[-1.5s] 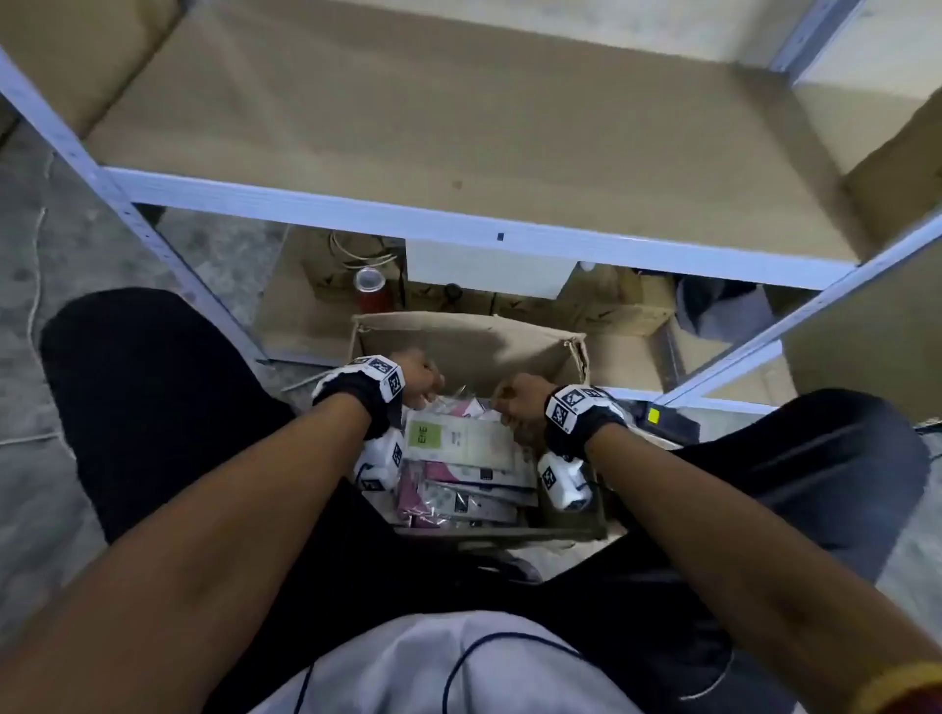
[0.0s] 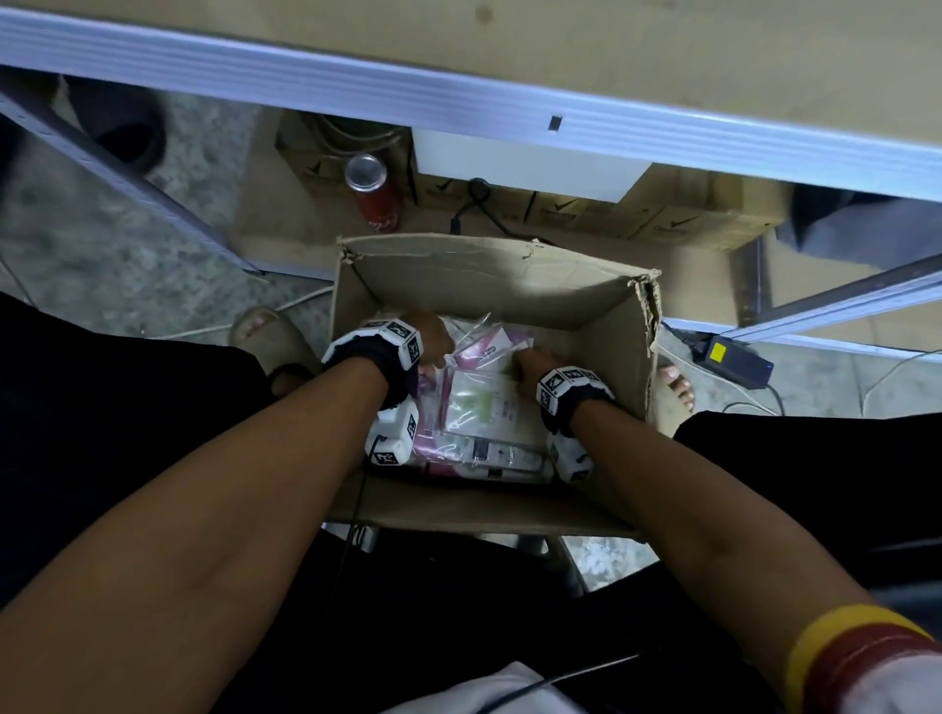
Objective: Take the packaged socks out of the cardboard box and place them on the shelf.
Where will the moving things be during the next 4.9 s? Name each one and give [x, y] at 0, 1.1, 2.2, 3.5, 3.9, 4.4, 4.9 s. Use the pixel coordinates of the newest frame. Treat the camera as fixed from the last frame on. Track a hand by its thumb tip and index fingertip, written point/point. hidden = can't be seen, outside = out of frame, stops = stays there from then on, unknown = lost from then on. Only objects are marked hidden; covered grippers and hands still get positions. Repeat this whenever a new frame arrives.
cream sock pack with green label: [489, 408] [531, 320] [523, 338] [729, 134] [792, 37] outside outside
teal and white sock pack: [493, 455] [493, 455] [495, 459] [566, 315] outside outside outside
left hand: [446, 348]/[443, 353] [483, 375]/[493, 351] [460, 411]/[464, 401] [473, 135]/[492, 136] outside outside outside
right hand: [523, 371]/[523, 358] [562, 303]/[562, 301] [545, 321]/[546, 316] [782, 94]/[782, 63] outside outside outside

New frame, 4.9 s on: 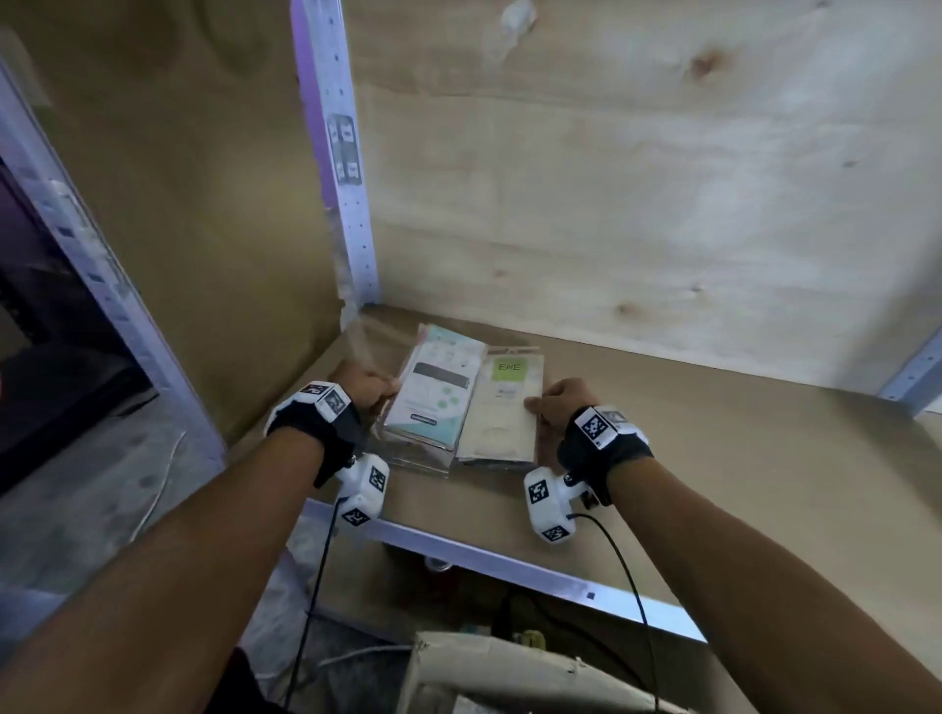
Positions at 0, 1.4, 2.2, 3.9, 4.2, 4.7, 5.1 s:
cream sock pack with green label: [502, 408] [477, 380] stops
teal and white sock pack: [434, 389] [414, 380] stops
left hand: [399, 388]/[391, 393] [523, 436]/[518, 449] outside outside outside outside outside
right hand: [523, 401]/[537, 406] [597, 518]/[600, 516] outside outside outside outside outside

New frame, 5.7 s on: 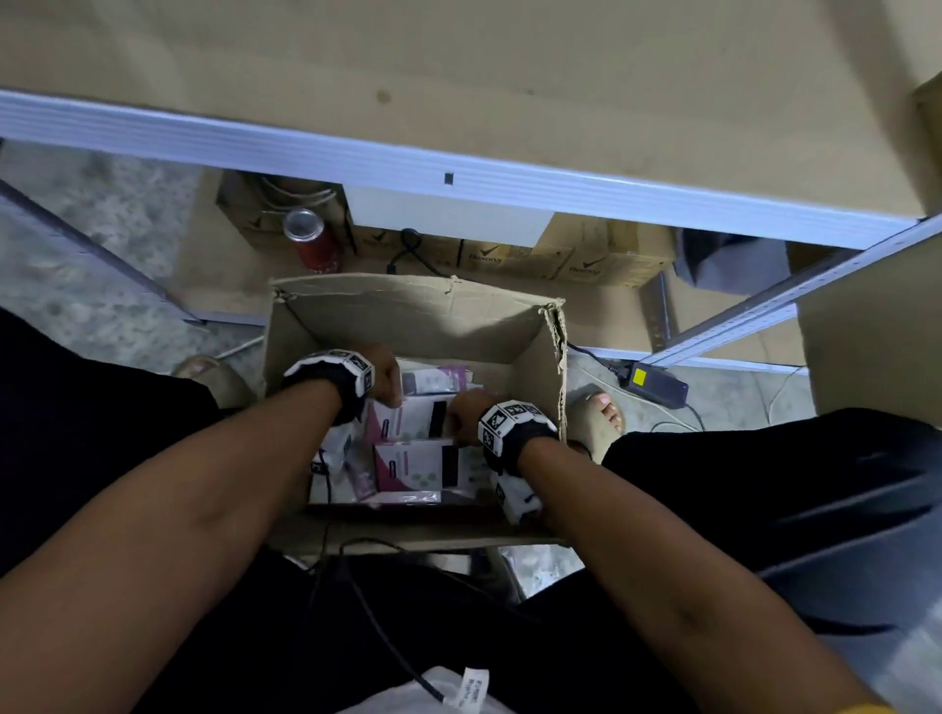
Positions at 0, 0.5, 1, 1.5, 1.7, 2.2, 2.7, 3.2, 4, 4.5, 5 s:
pink and white sock pack: [414, 418] [392, 341] [295, 208] outside outside outside outside outside stops
pink and white sock pack: [433, 467] [454, 394] [499, 278] [482, 3] outside outside outside outside stops
left hand: [395, 408]/[393, 400] [376, 324]/[378, 319] [306, 138]/[299, 133] outside outside outside outside outside [416, 349]/[409, 362] [369, 402]/[355, 400] [370, 413]/[352, 414]
right hand: [460, 434]/[456, 425] [485, 355]/[482, 343] [549, 226]/[552, 215] [548, 46]/[558, 40] outside outside outside outside [455, 358]/[450, 369] [428, 412]/[417, 401] [427, 390]/[420, 374]

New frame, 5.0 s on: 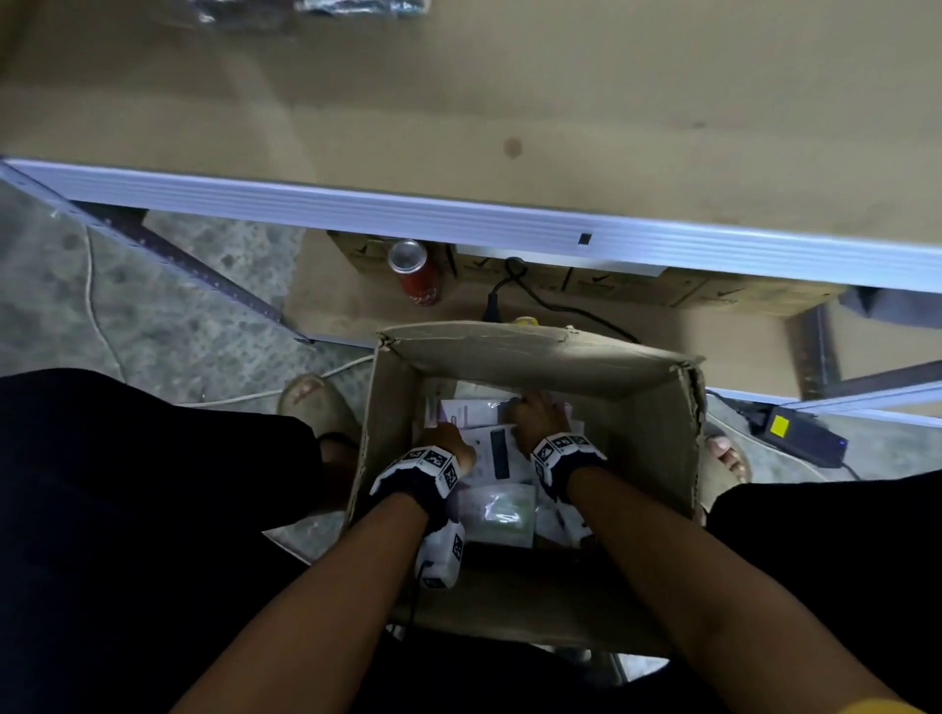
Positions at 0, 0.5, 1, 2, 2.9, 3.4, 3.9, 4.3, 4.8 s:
cream sock pack with green label and tan oval: hidden hidden hidden hidden [491, 464] [498, 478] [497, 475] [533, 464] [511, 102]
white and pink sock pack with black stripe: [490, 453] [496, 442] [510, 408] [525, 414] [538, 407] [540, 417] [551, 415] [629, 405] [870, 163]
left hand: [464, 450]/[445, 447] [463, 457]/[444, 443] [470, 458]/[463, 448] [472, 501]/[486, 465] [469, 432]/[472, 424] [480, 456]/[488, 442] [483, 454]/[489, 448] [515, 420]/[525, 419] [435, 13]/outside
right hand: [524, 429]/[516, 409] [528, 419]/[528, 394] [546, 413]/[539, 382] [559, 418]/[556, 389] [575, 407]/[571, 377] [579, 397]/[568, 360] [614, 400]/[593, 353] [724, 338]/[706, 321] outside

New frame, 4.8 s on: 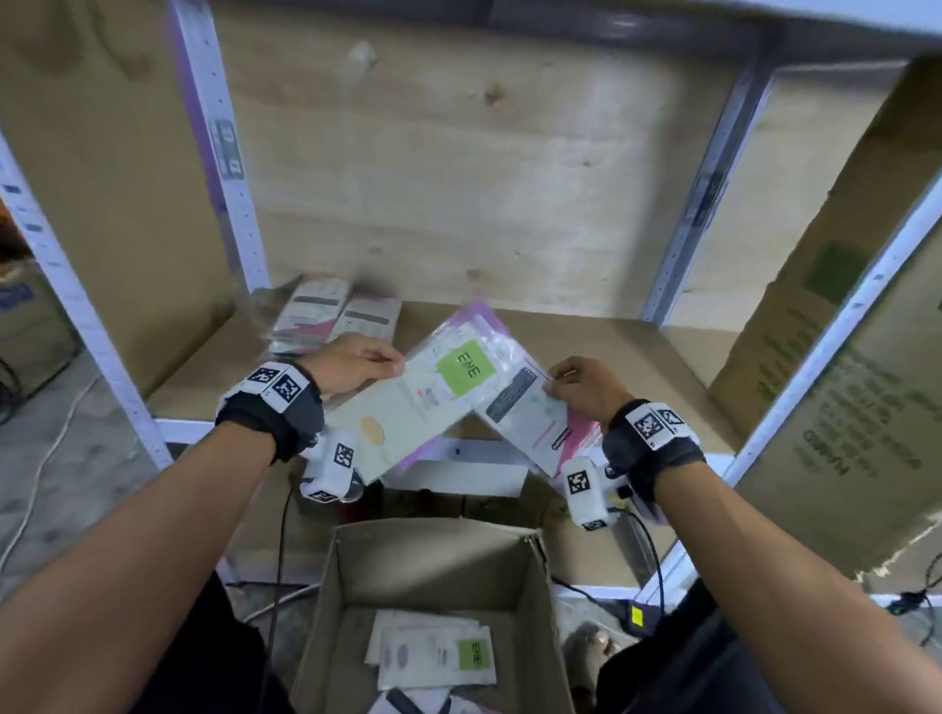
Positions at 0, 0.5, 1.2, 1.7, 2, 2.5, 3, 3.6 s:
cream sock pack with green label and tan oval: [422, 395] [333, 326] [307, 313] stops
white and pink sock pack with black stripe: [530, 411] [419, 342] [364, 318] stops
pale sock pack with green label and grey oval: [437, 657] [437, 657] [437, 657] [437, 657] [437, 657] [437, 657] [422, 641] [419, 644]
left hand: [400, 372]/[404, 368] [312, 312]/[313, 316] [288, 290]/[286, 299] [303, 300]/[302, 300] [364, 376]/[364, 377] [413, 549]/[413, 556] [398, 630]/[394, 639] [397, 643]/[391, 653]
right hand: [544, 388]/[550, 382] [437, 337]/[440, 339] [378, 315]/[386, 324] [400, 350]/[401, 344] [433, 428]/[429, 423] [459, 564]/[455, 568] [450, 616]/[454, 615] [449, 637]/[454, 600]

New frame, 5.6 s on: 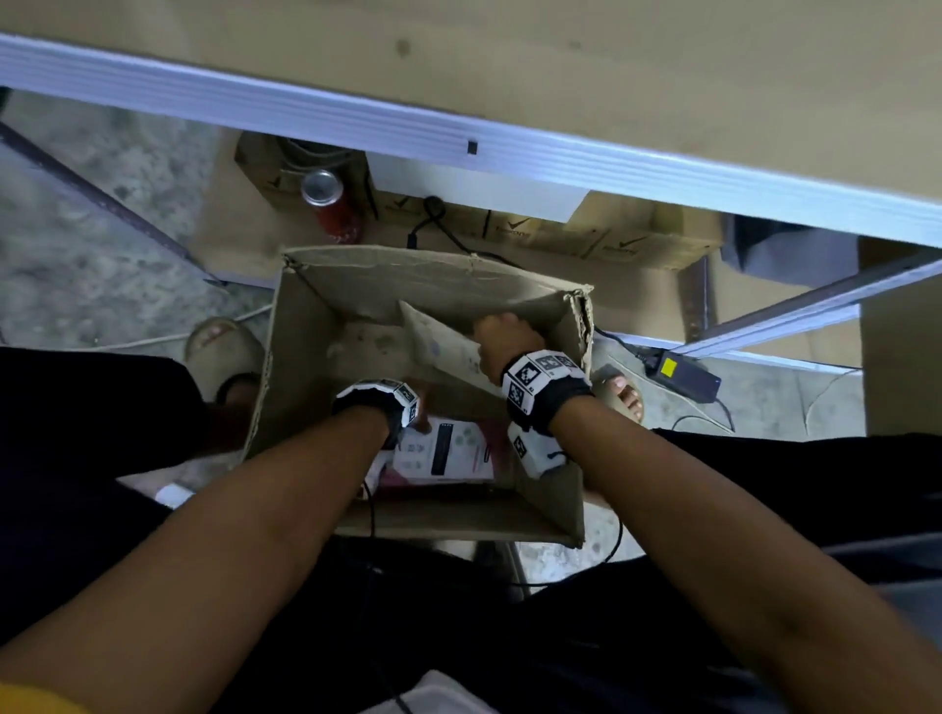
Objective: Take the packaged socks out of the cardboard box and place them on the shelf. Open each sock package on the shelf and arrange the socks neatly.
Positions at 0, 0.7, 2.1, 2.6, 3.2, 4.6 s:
pink sock pack in clear wrap: [439, 450] [432, 407] outside outside outside outside
pale sock pack with green label and grey oval: [450, 350] [468, 310] outside outside outside outside
left hand: [427, 427]/[427, 401] [437, 386]/[427, 367] outside outside outside outside
right hand: [480, 359]/[484, 344] [524, 305]/[509, 296] outside outside outside outside

